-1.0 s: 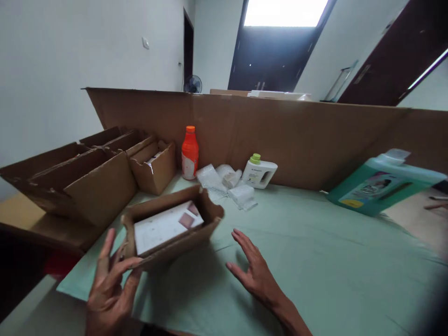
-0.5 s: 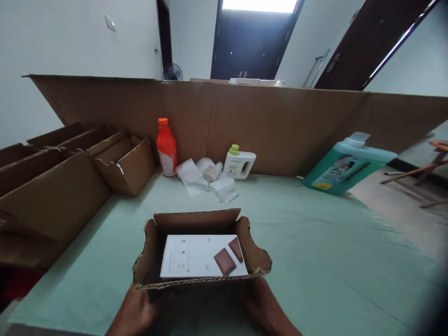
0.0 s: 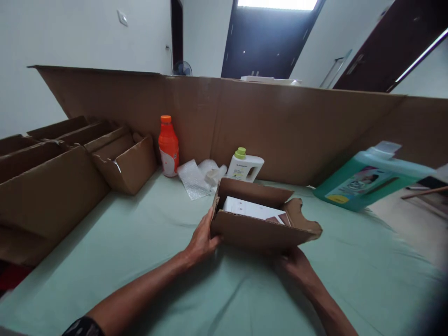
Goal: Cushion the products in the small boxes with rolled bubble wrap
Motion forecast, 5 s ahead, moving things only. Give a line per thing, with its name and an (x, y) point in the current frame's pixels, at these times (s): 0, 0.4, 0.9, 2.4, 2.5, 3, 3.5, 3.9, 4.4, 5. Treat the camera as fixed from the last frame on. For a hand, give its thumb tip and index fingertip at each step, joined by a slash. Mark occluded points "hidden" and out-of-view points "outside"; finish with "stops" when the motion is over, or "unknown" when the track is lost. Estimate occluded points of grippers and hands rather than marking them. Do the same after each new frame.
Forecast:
small cardboard box with white carton: (259, 220) (247, 206) (239, 205) (231, 201) stops
long bubble wrap sheet: (192, 179) (192, 179) hidden (211, 304) (211, 304) (211, 304) (211, 304) (211, 304) (194, 294) (202, 297)
small bubble wrap piece: hidden hidden hidden (178, 182) (178, 182) (178, 182) (166, 212) (190, 274) (176, 290) (189, 296)
left hand: (219, 241)/(216, 211) (201, 234)/(206, 210) unknown
right hand: (266, 249)/(265, 227) (256, 232)/(257, 222) (252, 234)/(251, 228) (249, 270)/(245, 259) (255, 251)/(255, 237) (246, 220)/(247, 216) (255, 225)/(256, 217) (199, 286)/(189, 269) (218, 305)/(199, 302) (231, 295)/(227, 279)

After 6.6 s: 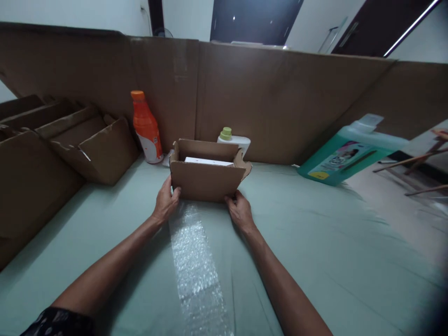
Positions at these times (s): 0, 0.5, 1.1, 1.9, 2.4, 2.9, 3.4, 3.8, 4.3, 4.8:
long bubble wrap sheet: (196, 271) (197, 279) (197, 276) (196, 279) (196, 275) (194, 264) (191, 261) (193, 270) (194, 280) (194, 269)
small bubble wrap piece: (192, 250) (191, 253) (193, 253) (195, 256) (196, 259) hidden hidden hidden hidden hidden
left hand: (179, 187)/(179, 175) (172, 219)/(168, 206) (178, 216)/(180, 206) (179, 233)/(178, 213) (188, 312)/(196, 303) (180, 286)/(181, 255) (177, 292)/(178, 265) (175, 304)/(183, 287) (177, 319)/(186, 296) (178, 281)/(175, 257)
right hand: (227, 196)/(225, 193) (221, 253)/(217, 247) (230, 324)/(223, 303) outside outside (205, 273)/(203, 264) (198, 308)/(187, 295) (201, 307)/(194, 295) (201, 315)/(192, 303) (200, 293)/(195, 278)

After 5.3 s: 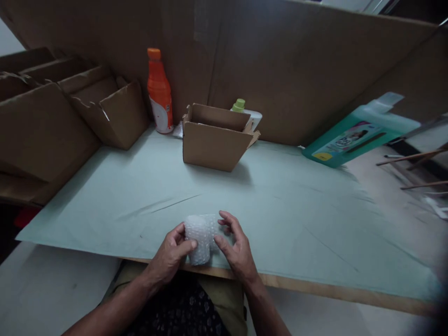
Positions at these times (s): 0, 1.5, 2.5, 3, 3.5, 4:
small cardboard box with white carton: (216, 138) (216, 138) (196, 167) (194, 164) (199, 171) (186, 174)
long bubble wrap sheet: (201, 238) (275, 216) (169, 169) (165, 161) (168, 167) (146, 175)
left hand: (199, 238)/(201, 226) (163, 182)/(169, 175) (162, 177)/(170, 168) (165, 184)/(141, 159) (174, 183)/(167, 170) (161, 199)/(158, 187)
right hand: (212, 235)/(214, 217) (284, 210)/(280, 192) (176, 161)/(158, 169) (179, 152)/(161, 156) (222, 189)/(228, 175) (218, 201)/(222, 188)

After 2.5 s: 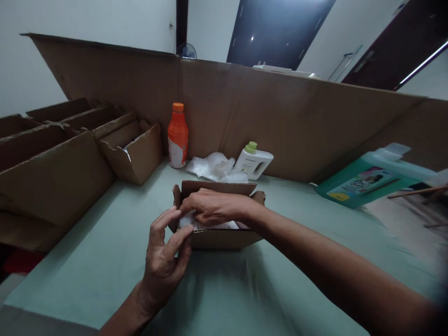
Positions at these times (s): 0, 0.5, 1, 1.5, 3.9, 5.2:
small cardboard box with white carton: (217, 220) (220, 223) (217, 220) (206, 227) (316, 277) (435, 244)
long bubble wrap sheet: (188, 221) (188, 219) (184, 214) (163, 229) (329, 316) hidden
left hand: (183, 235)/(195, 229) (185, 241)/(163, 217) (191, 236)/(181, 215) (179, 260)/(171, 237) (277, 312)/(262, 265) (392, 267)/(389, 246)
right hand: (196, 213)/(176, 222) (203, 209)/(184, 212) (243, 243)/(246, 223) (244, 265)/(244, 243) (313, 329)/(310, 306) (416, 272)/(422, 270)

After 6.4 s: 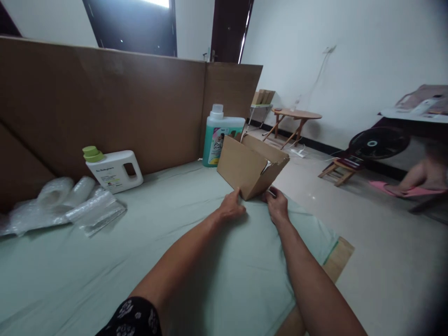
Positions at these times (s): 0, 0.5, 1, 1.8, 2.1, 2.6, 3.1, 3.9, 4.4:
small cardboard box with white carton: (251, 167) (242, 161) stops
small cardboard box with tissue packs: hidden outside outside hidden hidden outside (27, 274) outside outside
wide bubble wrap sheet: (97, 211) (97, 211) (97, 211) (97, 211) (97, 211) (97, 211) (94, 193) (145, 314) outside
left hand: (244, 211)/(244, 191) (240, 290)/(243, 264) outside unknown

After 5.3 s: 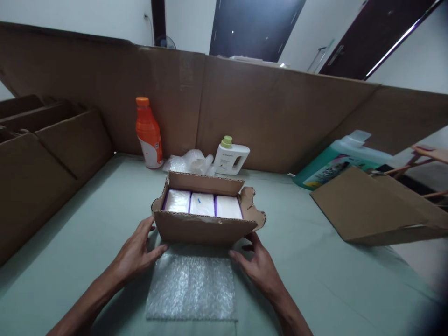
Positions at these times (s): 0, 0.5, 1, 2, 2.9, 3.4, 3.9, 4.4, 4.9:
small cardboard box with tissue packs: (205, 212) (207, 198) stops
wide bubble wrap sheet: (193, 287) (193, 287) (196, 284) (188, 288) (184, 310) (187, 311) (192, 295) (186, 297) (191, 279)
left hand: (162, 243)/(160, 218) (164, 227)/(160, 201) (170, 295)/(180, 276) (144, 282)/(151, 271) (113, 309)/(122, 311) (125, 313)/(145, 297) (178, 291)/(179, 258) outside/(161, 320) (155, 292)/(159, 282)
right hand: (232, 249)/(237, 231) (239, 237)/(239, 223) (229, 289)/(221, 272) (228, 282)/(219, 276) (252, 309)/(241, 308) outside/(226, 321) (208, 278)/(207, 255) (232, 324)/(216, 321) (228, 296)/(229, 268)

